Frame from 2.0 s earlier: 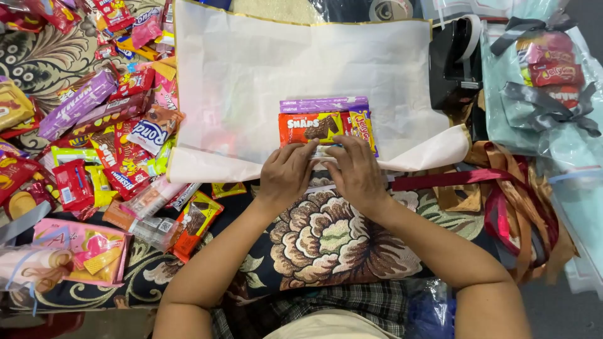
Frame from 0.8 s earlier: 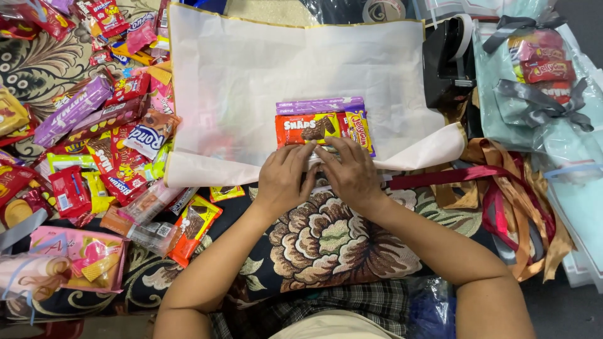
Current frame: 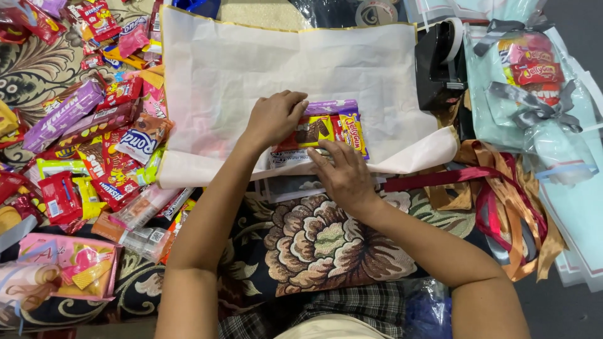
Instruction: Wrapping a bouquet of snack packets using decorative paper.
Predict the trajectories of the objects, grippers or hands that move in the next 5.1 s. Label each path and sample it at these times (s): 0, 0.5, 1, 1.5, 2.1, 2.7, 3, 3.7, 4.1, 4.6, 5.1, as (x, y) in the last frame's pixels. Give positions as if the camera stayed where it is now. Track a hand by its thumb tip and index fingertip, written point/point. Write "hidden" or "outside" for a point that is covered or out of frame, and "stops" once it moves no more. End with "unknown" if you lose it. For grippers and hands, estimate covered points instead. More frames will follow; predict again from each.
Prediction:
white wrapping paper with gold trim: (294, 99) (295, 100) (296, 99) (293, 101) (294, 105) (259, 128) (260, 128) (283, 151) (290, 167) (289, 180) (287, 180)
bundle of snack packets: (318, 132) (318, 133) (318, 135) (318, 135) (318, 135) (294, 136) (294, 136) (307, 128) (311, 132) stops
clear plastic bag: (301, 186) (301, 186) (301, 186) (301, 186) (301, 186) (301, 186) (301, 186) (361, 141) (348, 90) (346, 94) (346, 94)
left hand: (305, 101)/(306, 99) (304, 105)/(306, 105) (303, 104)/(303, 104) (291, 72)/(292, 61) (299, 87)/(293, 73) (255, 101)/(245, 86) (254, 103)/(249, 91) (274, 130)/(268, 122) (299, 151)/(286, 142) (244, 154)/(254, 165) (255, 203)/(273, 180)
right hand: (312, 166)/(307, 148) (314, 167)/(307, 149) (307, 194)/(313, 190) (451, 91)/(476, 77) (443, 86)/(473, 76) (451, 90)/(462, 97) (338, 166)/(345, 148) (333, 121)/(340, 104) (316, 113)/(318, 97) (365, 150)/(368, 126) (395, 190)/(403, 171)

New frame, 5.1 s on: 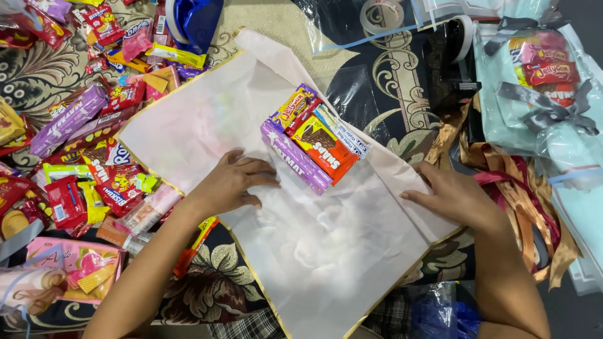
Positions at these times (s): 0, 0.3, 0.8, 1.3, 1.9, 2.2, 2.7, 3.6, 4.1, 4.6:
white wrapping paper with gold trim: (292, 184) (294, 183) (309, 177) (310, 178) (315, 173) (308, 184) stops
bundle of snack packets: (314, 138) (311, 137) (312, 128) (310, 129) (312, 127) (301, 140) stops
clear plastic bag: (351, 96) (351, 96) (322, 82) (304, 82) stops
left hand: (260, 207)/(278, 184) (279, 189)/(275, 183) (323, 209)/(312, 195) (194, 109)/(169, 109) (189, 102)/(180, 111) (173, 138)/(169, 148) (164, 166)/(152, 163) (248, 137)/(240, 112) (243, 132)/(240, 105) (264, 138)/(253, 107)
right hand: (402, 194)/(410, 174) (411, 170)/(415, 157) (408, 106)/(407, 92) (439, 134)/(450, 120) (437, 156)/(465, 144) (441, 151)/(450, 140) (438, 114)/(442, 108) (328, 148)/(336, 106) (321, 160)/(335, 106) (319, 164)/(332, 106)

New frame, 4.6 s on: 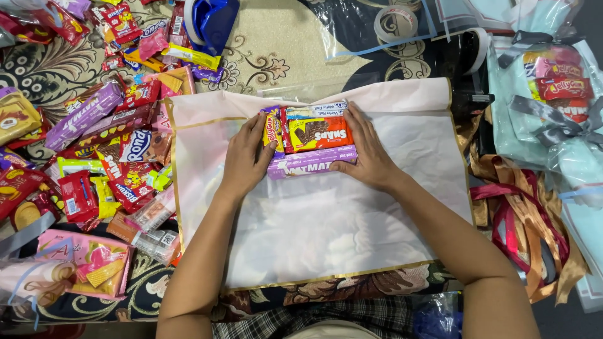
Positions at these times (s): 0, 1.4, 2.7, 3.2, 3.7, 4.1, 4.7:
left hand: (276, 140)/(265, 110) (275, 143)/(269, 114) (275, 144)/(268, 113) (276, 144)/(272, 115) (259, 131)/(266, 127) (236, 114)/(246, 87) (204, 127)/(192, 109)
right hand: (328, 168)/(343, 111) (300, 148)/(290, 123) (273, 108)/(270, 103) (261, 105)/(259, 110) (261, 114)/(260, 110) stops

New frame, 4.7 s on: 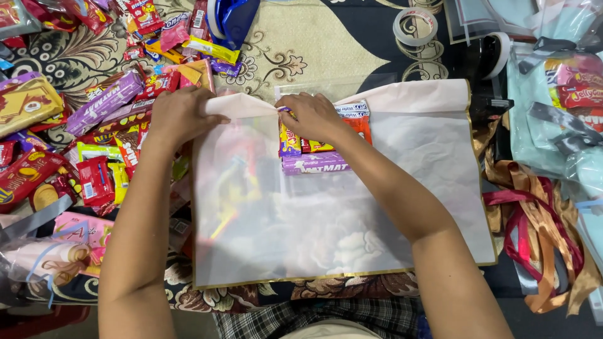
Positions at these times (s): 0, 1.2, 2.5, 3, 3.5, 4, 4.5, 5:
left hand: (222, 121)/(212, 102) (157, 80)/(162, 72) (257, 122)/(242, 111) (288, 126)/(284, 105) (290, 130)/(293, 107) (289, 124)/(287, 95) (277, 118)/(279, 96) (279, 116)/(278, 109)
right hand: (283, 114)/(278, 106) (283, 111)/(279, 105) (285, 112)/(282, 106) (298, 82)/(288, 79) (360, 100)/(357, 99) (359, 96)/(363, 104) (359, 95)/(365, 103) (359, 93)/(366, 99)

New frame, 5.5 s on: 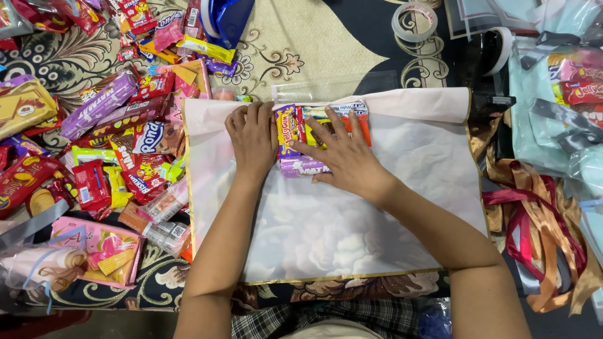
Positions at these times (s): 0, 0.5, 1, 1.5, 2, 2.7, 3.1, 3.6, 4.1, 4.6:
left hand: (273, 116)/(273, 106) (272, 116)/(271, 106) (272, 116)/(271, 104) (270, 119)/(273, 104) (275, 127)/(278, 123) (288, 138)/(287, 125) (315, 167)/(313, 149) (316, 168)/(316, 148) (322, 222)/(325, 192) (296, 227)/(284, 187)

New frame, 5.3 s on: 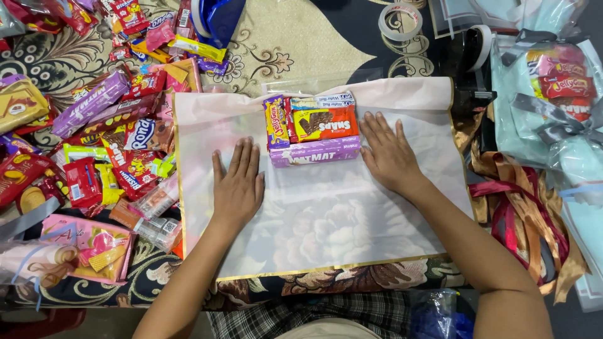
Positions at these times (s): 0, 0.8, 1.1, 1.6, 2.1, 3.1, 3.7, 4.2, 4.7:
white wrapping paper with gold trim: (318, 178) (318, 178) (318, 178) (322, 175) (320, 162) (318, 155) stops
left hand: (262, 172)/(258, 146) (300, 272)/(306, 231) (286, 273)/(294, 237) (269, 255)/(275, 241) (246, 229)/(247, 224) (173, 213)/(167, 232) (186, 200)/(179, 200) (199, 199)/(179, 184) (307, 238)/(298, 191)
right hand: (361, 149)/(361, 123) (354, 234)/(346, 195) (373, 233)/(367, 193) (408, 241)/(398, 200) (497, 218)/(483, 192) (471, 178)/(468, 177) (457, 181)/(469, 199) (452, 180)/(462, 190) (449, 179)/(463, 192)

